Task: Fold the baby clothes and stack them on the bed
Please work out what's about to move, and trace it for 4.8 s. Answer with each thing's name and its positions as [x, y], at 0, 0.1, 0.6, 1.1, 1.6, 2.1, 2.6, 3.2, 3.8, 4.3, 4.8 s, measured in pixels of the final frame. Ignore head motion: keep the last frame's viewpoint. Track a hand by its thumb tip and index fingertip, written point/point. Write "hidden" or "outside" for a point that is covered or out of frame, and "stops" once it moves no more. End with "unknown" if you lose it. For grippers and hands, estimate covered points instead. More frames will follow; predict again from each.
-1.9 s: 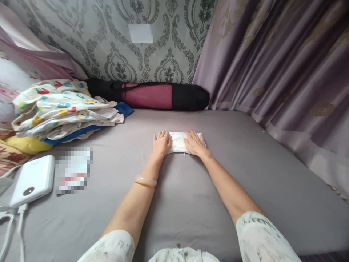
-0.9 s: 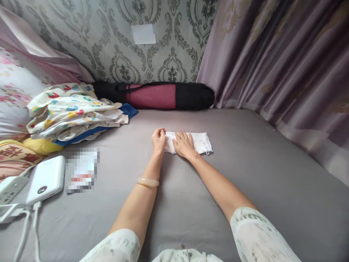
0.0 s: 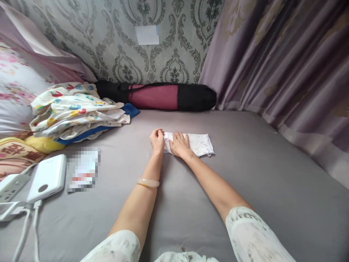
folded white baby garment: [187, 144] [187, 144] [186, 144] [186, 144] [186, 144] [186, 144] [185, 144] [187, 143] [187, 144] [215, 146] [269, 160]
left hand: [159, 131]/[162, 130] [158, 130]/[161, 129] [154, 129]/[156, 128] [177, 138]/[179, 134] [180, 140]/[180, 135] [178, 140]/[177, 134] [175, 139]/[171, 134] [169, 138]/[164, 137] [170, 140]/[166, 140] [203, 137]/[199, 139] [258, 157]/[254, 159]
right hand: [170, 140]/[173, 134] [168, 139]/[171, 133] [161, 141]/[163, 135] [182, 141]/[182, 133] [187, 140]/[188, 133] [190, 140]/[193, 134] [196, 139]/[202, 135] [208, 140]/[209, 137] [205, 144]/[206, 145] [238, 146]/[235, 144] [302, 155]/[298, 155]

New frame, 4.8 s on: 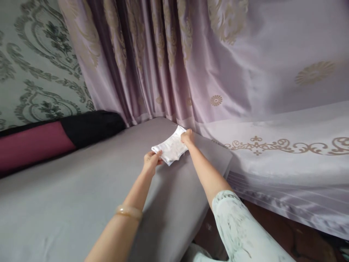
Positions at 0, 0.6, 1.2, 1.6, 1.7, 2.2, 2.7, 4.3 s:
folded white baby garment: [171, 148] [185, 143] [185, 143] [186, 143] [185, 144] hidden hidden hidden
left hand: [162, 151]/[161, 153] [177, 149]/[177, 150] [174, 151]/[175, 152] [166, 163]/[166, 162] [160, 166]/[160, 166] [117, 189]/[117, 192] outside unknown
right hand: [183, 134]/[183, 135] [187, 138]/[191, 134] [189, 139]/[192, 134] [186, 140]/[188, 137] [183, 141]/[185, 137] unknown

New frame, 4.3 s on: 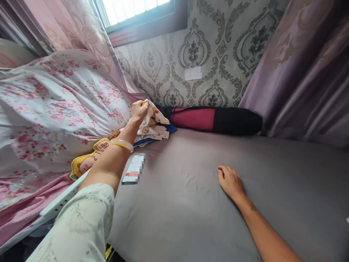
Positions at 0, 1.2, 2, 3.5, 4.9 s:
baby shirt with colorful letter print: [151, 119] [207, 156] [225, 180] [233, 178] [215, 155]
left hand: [149, 102]/[149, 107] [223, 143]/[225, 133] [208, 139]/[206, 141] [215, 163]/[211, 164] [194, 103]/[193, 104]
right hand: [221, 171]/[218, 169] [226, 165]/[221, 161] [248, 169]/[239, 165] [271, 166]/[266, 165] [275, 108]/[274, 106]

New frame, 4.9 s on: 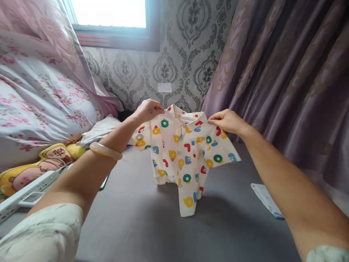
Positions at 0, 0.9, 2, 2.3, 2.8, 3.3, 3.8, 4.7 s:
baby shirt with colorful letter print: [181, 154] [179, 130] [188, 139] [188, 124] [189, 142] [183, 193] [180, 195] [182, 182]
left hand: [163, 110]/[163, 111] [169, 99]/[170, 102] [171, 98]/[170, 101] [166, 94]/[168, 95] [156, 85]/[156, 83] [166, 139]/[167, 141] [166, 149]/[168, 149] [171, 146]/[171, 147]
right hand: [209, 117]/[209, 116] [213, 103]/[211, 106] [216, 105]/[214, 109] [219, 100]/[216, 104] [239, 100]/[233, 100] [203, 144]/[203, 147] [198, 154]/[198, 155] [198, 149]/[197, 151]

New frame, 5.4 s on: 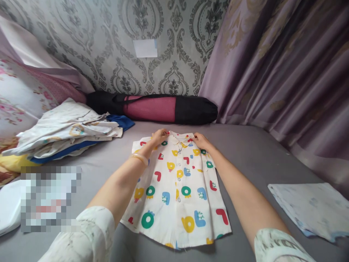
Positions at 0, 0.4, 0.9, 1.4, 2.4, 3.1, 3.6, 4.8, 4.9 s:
left hand: [168, 135]/[168, 136] [167, 135]/[166, 133] [195, 153]/[195, 147] [193, 153]/[194, 147] [128, 197]/[124, 196] [126, 210]/[116, 211] [143, 165]/[138, 166] [135, 146]/[131, 145] unknown
right hand: [192, 139]/[192, 139] [200, 135]/[202, 144] [210, 142]/[215, 146] [224, 149]/[224, 145] [222, 174]/[224, 181] [221, 214]/[236, 225] [200, 172]/[203, 163] unknown

